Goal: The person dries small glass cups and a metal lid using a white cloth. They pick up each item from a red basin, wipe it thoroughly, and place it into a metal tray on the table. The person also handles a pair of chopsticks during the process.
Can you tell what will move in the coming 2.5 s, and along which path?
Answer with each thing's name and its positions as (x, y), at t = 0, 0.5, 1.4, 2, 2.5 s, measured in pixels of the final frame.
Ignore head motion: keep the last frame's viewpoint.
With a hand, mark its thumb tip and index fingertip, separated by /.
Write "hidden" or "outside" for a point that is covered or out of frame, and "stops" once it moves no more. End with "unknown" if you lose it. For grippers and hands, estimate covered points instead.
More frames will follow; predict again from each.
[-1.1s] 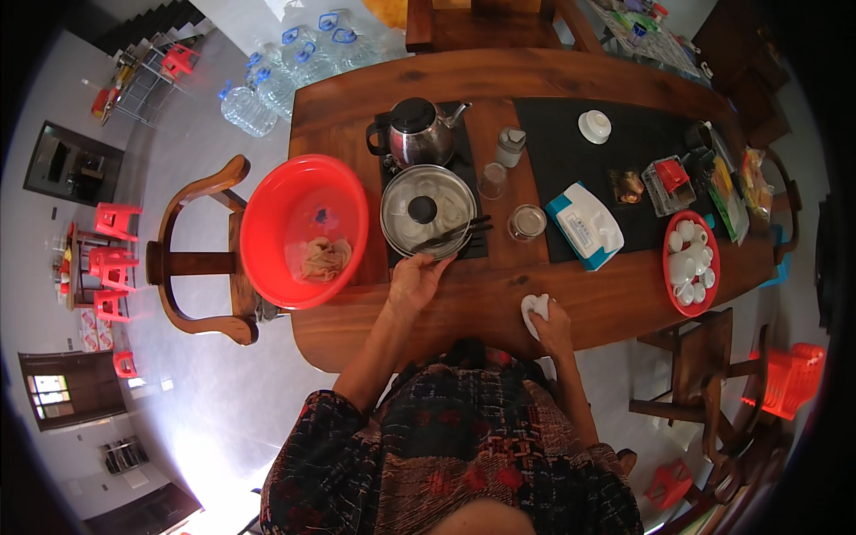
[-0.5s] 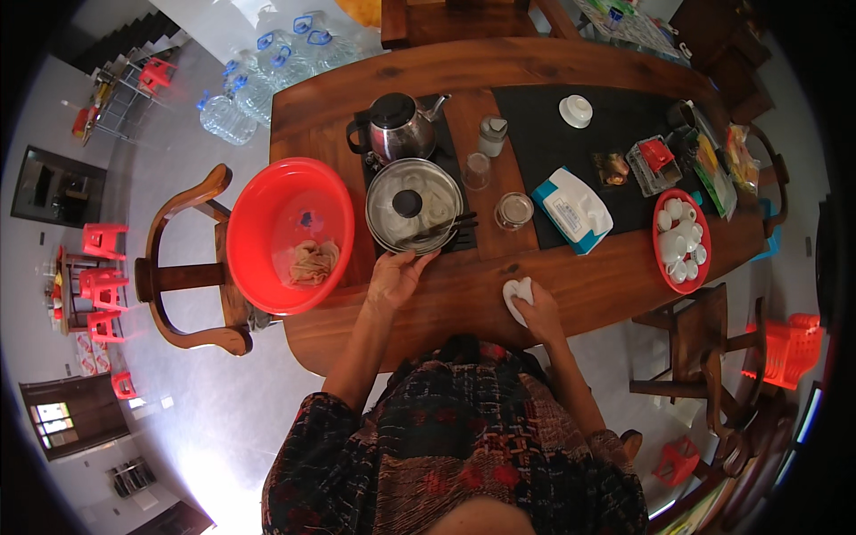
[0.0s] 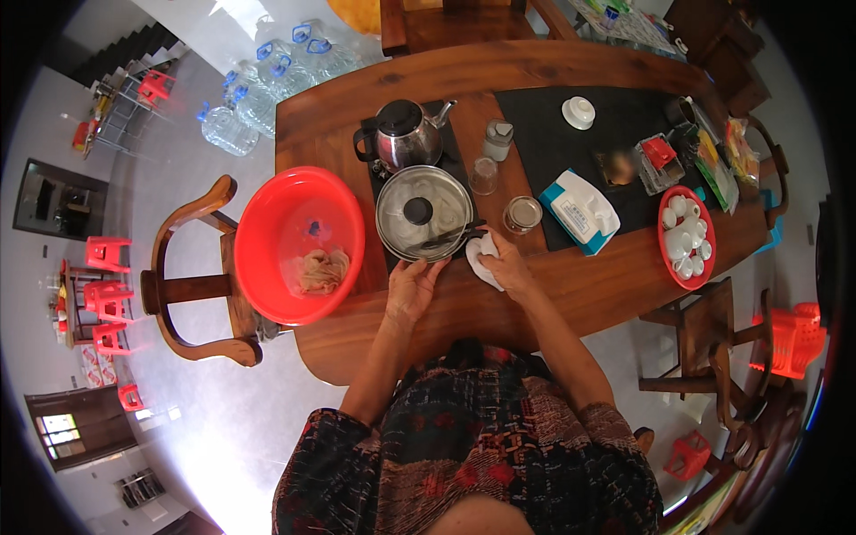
white cloth: (481, 259) (473, 261) (549, 305) (597, 291) (596, 261)
glass cup with metal strainer top: (523, 214) (523, 214) (523, 214) (529, 230) (544, 243)
left hand: (425, 259)/(424, 241) (430, 261)/(423, 244) (521, 269)/(496, 235) (538, 240)/(513, 212) (549, 251)/(527, 225)
right hand: (479, 256)/(476, 232) (467, 259)/(463, 242) (546, 300)/(545, 292) (595, 286)/(589, 275) (592, 258)/(585, 246)

